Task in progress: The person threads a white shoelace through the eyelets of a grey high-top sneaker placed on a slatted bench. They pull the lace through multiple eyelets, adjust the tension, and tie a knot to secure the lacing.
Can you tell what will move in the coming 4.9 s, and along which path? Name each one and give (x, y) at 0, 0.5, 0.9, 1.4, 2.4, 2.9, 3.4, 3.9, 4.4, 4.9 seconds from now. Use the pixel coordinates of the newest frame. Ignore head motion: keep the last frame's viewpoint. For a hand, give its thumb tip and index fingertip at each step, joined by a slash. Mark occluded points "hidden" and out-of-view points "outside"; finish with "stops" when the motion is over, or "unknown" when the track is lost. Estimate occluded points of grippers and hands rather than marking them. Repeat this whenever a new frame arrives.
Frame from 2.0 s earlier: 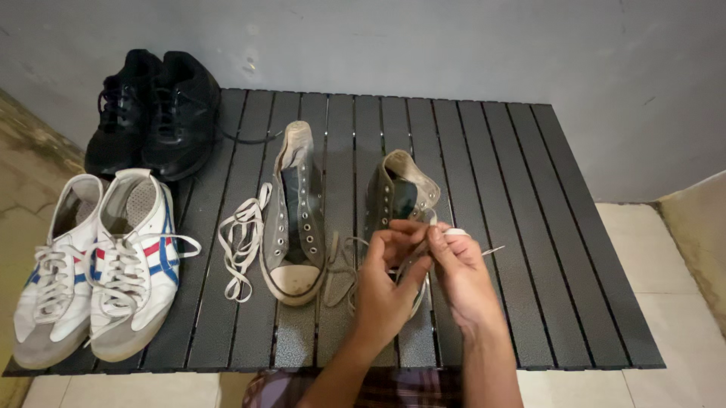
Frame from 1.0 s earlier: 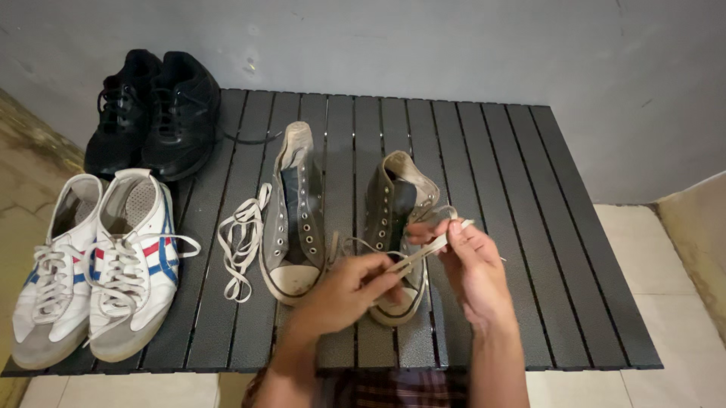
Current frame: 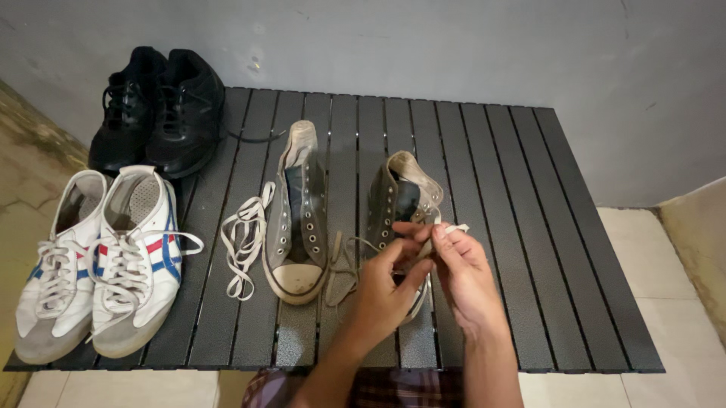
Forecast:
white shoelace: (429, 244) (425, 252) (429, 258) (435, 260) (431, 240) (399, 244) (401, 248) (400, 257) (396, 271) (409, 267)
left hand: (429, 265)/(427, 253) (417, 273)/(417, 280) (413, 299)/(414, 307) (406, 322)/(400, 335) (405, 255)/(404, 240) (404, 248)/(419, 241) (401, 244)/(414, 235) (399, 246)/(414, 239) (401, 249)/(412, 247) (421, 265)/(435, 271)
right hand: (439, 227)/(416, 240) (439, 227)/(416, 239) (447, 225)/(427, 242) (459, 225)/(438, 236) (437, 239)/(424, 266) (404, 265)/(394, 284) (409, 273)/(406, 304) (412, 280)/(399, 294) (411, 296)/(398, 277) (419, 263)/(404, 252)

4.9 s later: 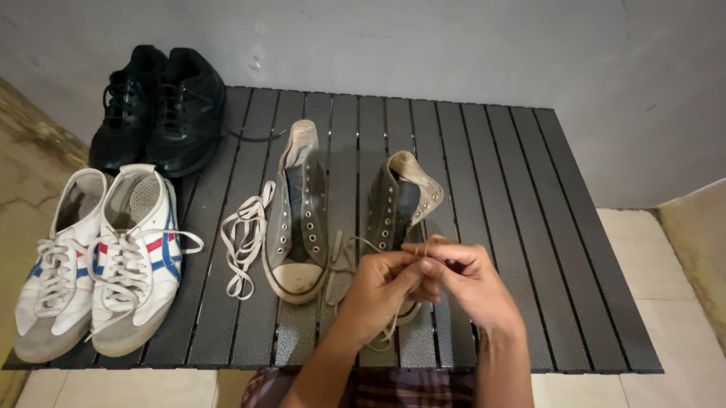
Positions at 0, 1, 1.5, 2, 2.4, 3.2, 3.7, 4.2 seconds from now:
white shoelace: (411, 266) (413, 241) (408, 249) (403, 252) (430, 248) (449, 240) (463, 236) (456, 238)
left hand: (423, 265)/(436, 270) (373, 244)/(390, 246) (351, 230)/(365, 231) (392, 248)/(405, 248) (399, 250)/(413, 242) (397, 247)/(410, 235) (397, 246)/(409, 234) (392, 239)/(401, 234)
right hand: (420, 263)/(406, 251) (537, 219)/(524, 221) (504, 229)/(496, 230) (415, 262)/(402, 242) (460, 246)/(452, 270) (516, 237)/(501, 259) (561, 227)/(537, 250) (530, 232)/(514, 258)

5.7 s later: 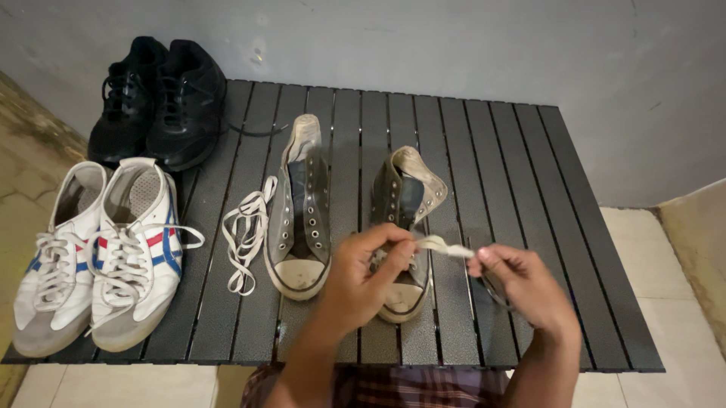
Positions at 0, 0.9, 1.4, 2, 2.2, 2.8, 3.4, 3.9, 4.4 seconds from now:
white shoelace: (451, 249) (452, 252) (463, 252) (461, 245) (461, 243) (479, 253) (478, 235) (491, 240) (483, 230)
left hand: (413, 250)/(422, 253) (424, 260)/(434, 262) (422, 257)/(436, 251) (404, 240)/(417, 228) (396, 238)/(410, 226) (418, 258)/(431, 246) (409, 242)/(421, 226) (409, 245)/(420, 228) (396, 237)/(406, 221)
right hand: (483, 255)/(470, 271) (478, 247)/(468, 280) (521, 242)/(506, 277) (515, 240)/(503, 273) (511, 243)/(498, 276) (583, 256)/(555, 290) (582, 243)/(559, 275) (617, 246)/(593, 281) (572, 227)/(561, 258)

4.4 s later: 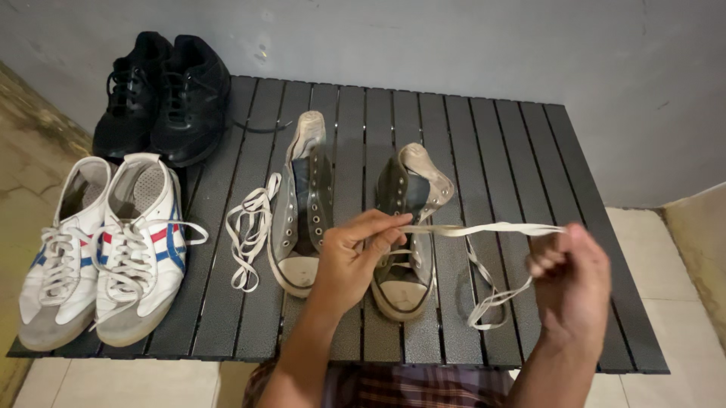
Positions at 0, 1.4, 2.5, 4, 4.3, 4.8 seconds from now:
white shoelace: (485, 229) (434, 237) (472, 245) (474, 244) (465, 235) (449, 241)
left hand: (398, 236)/(408, 220) (417, 268)/(414, 205) (392, 297)/(388, 225) (401, 287)/(403, 243) (393, 252)/(392, 253) (365, 227)/(357, 210)
right hand: (575, 227)/(564, 258) (439, 245)/(429, 248) (520, 239)/(509, 238) (545, 234)/(527, 240) (506, 227)/(501, 217) (472, 240)/(473, 230)

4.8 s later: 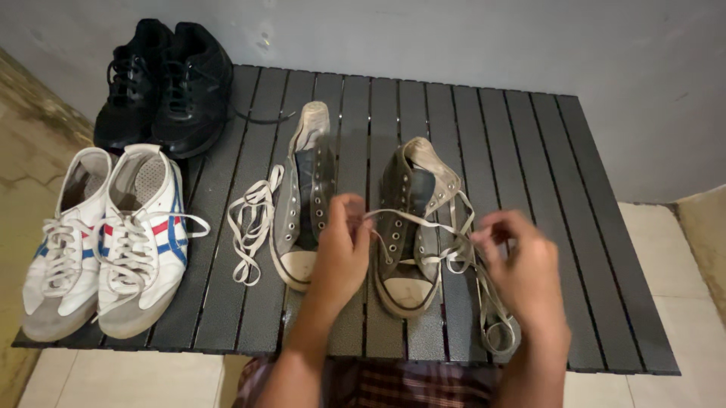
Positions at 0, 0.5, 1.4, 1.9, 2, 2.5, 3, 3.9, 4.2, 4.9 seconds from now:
white shoelace: (456, 236) (432, 231) (431, 230) (429, 229) stops
left hand: (370, 221)/(362, 203) (399, 271)/(404, 256) (385, 270)/(394, 254) (387, 265)/(386, 256) (386, 265)/(385, 258) (384, 257)/(383, 255) (384, 256)/(377, 258) (388, 245)/(379, 254) (394, 249)/(380, 255) (396, 251)/(378, 245)
right hand: (479, 235)/(481, 225) (425, 268)/(426, 265) (443, 274)/(438, 267) (431, 261)/(441, 273) (431, 259)/(436, 268) (431, 266)/(429, 267) (425, 261)/(428, 269) (430, 263)/(432, 272) (429, 252)/(430, 268) (432, 256)/(433, 263)

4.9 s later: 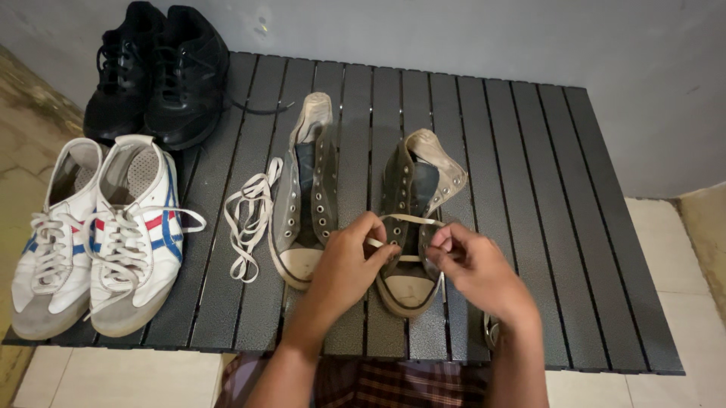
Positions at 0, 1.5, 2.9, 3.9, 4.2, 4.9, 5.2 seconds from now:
white shoelace: (427, 224) (428, 221) (449, 250) (437, 254) (438, 264) (438, 249) (429, 258)
left hand: (398, 248)/(380, 242) (400, 243)/(382, 245) (427, 260)/(434, 248) (373, 281)/(372, 288) (363, 306)/(356, 301) (417, 270)/(416, 280) (364, 290)/(356, 301)
right hand: (434, 254)/(435, 260) (461, 221)/(439, 209) (488, 231)/(453, 241) (504, 209)/(479, 220) (529, 208)/(496, 215) (463, 212)/(431, 225) (498, 206)/(466, 217)

